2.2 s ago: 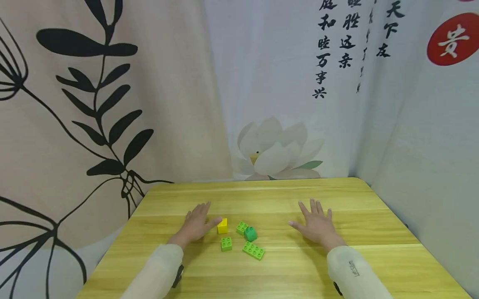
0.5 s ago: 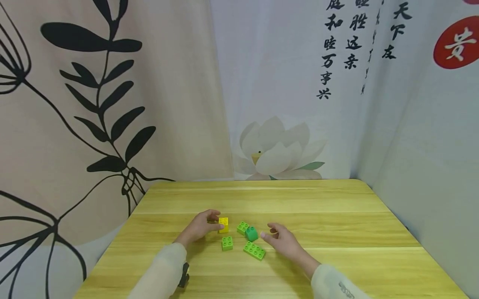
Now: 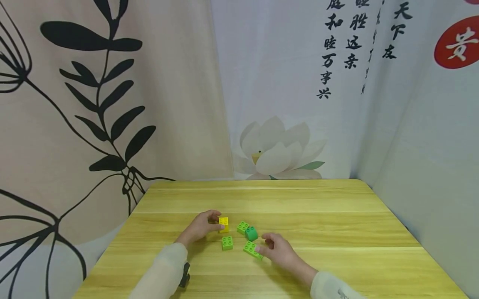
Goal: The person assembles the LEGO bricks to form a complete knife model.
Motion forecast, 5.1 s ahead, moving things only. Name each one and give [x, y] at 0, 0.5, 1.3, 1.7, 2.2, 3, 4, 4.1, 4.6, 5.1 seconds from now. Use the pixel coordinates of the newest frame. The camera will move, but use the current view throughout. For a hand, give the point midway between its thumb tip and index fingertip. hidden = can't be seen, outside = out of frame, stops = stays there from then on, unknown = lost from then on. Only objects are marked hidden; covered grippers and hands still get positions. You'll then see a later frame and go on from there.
yellow square brick: [224, 224] [223, 224] [225, 224] [228, 225] [235, 227] [254, 230] [259, 234] stops
long lime green brick: [253, 250] [254, 249] [255, 249] [255, 249] [259, 241] [275, 221] [264, 223] [263, 224] [260, 225] [258, 226]
lime green square brick: [243, 227] [243, 227] [243, 227] [243, 227] [246, 225] [258, 221] hidden hidden [257, 219] [257, 219]
dark green rounded brick: [251, 233] [251, 233] [251, 233] [251, 233] [251, 233] [266, 234] [270, 236] stops
left hand: [219, 220] [218, 221] [220, 223] [223, 225] [230, 226] [248, 231] [253, 233] [253, 233] [252, 234] [252, 230]
right hand: [254, 242] [252, 250] [254, 251] [254, 251] [258, 243] [275, 223] [264, 224] [263, 225] [259, 226] [258, 227]

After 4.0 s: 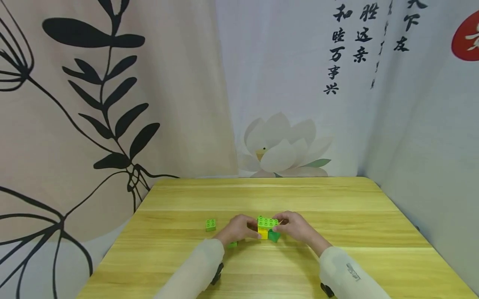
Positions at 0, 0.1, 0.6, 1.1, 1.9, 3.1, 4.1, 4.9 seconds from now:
left hand: [257, 232] [257, 232] [256, 233] [256, 229] [254, 227] [254, 226] [254, 225] [248, 212]

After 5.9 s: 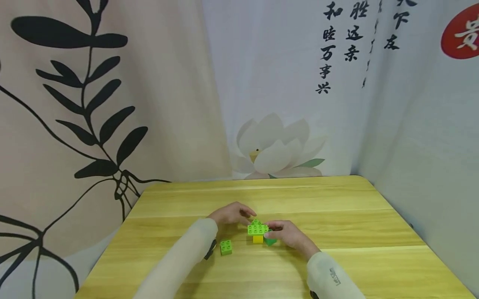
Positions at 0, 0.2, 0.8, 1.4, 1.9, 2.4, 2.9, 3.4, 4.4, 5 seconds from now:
lime green square brick: [256, 223] [256, 223] [256, 221] [248, 212] [247, 208] [246, 211] [250, 215] [253, 220] [257, 225] [257, 225]
left hand: [249, 219] [250, 220] [250, 221] [242, 211] [241, 208] [240, 211] [244, 215] [248, 221] [252, 226] [252, 226]

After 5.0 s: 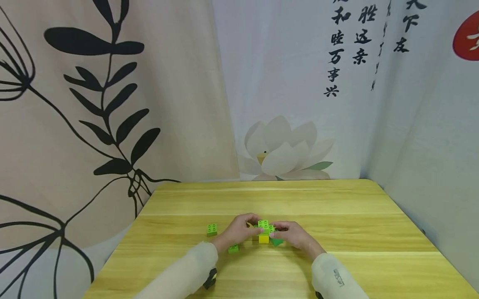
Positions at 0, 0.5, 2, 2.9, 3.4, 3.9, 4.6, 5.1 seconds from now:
left hand: [259, 225] [260, 226] [258, 227] [259, 225] [254, 224] [239, 213] [207, 213] [205, 223]

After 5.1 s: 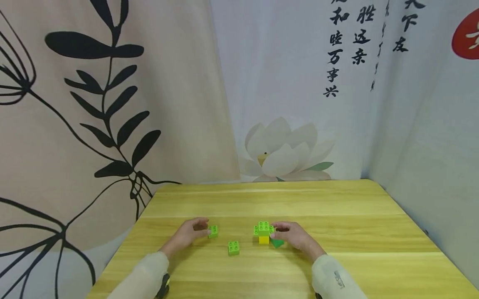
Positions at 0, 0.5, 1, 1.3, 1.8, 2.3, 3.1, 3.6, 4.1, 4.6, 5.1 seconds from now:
lime green square brick: [213, 231] [213, 231] [213, 230] [213, 229] [213, 219] [222, 210] [241, 209] [249, 209] [254, 213] [260, 218] [261, 220]
left hand: [205, 225] [207, 228] [207, 230] [207, 228] [209, 219] [217, 211] [235, 208] [244, 210] [250, 213] [254, 218] [256, 221]

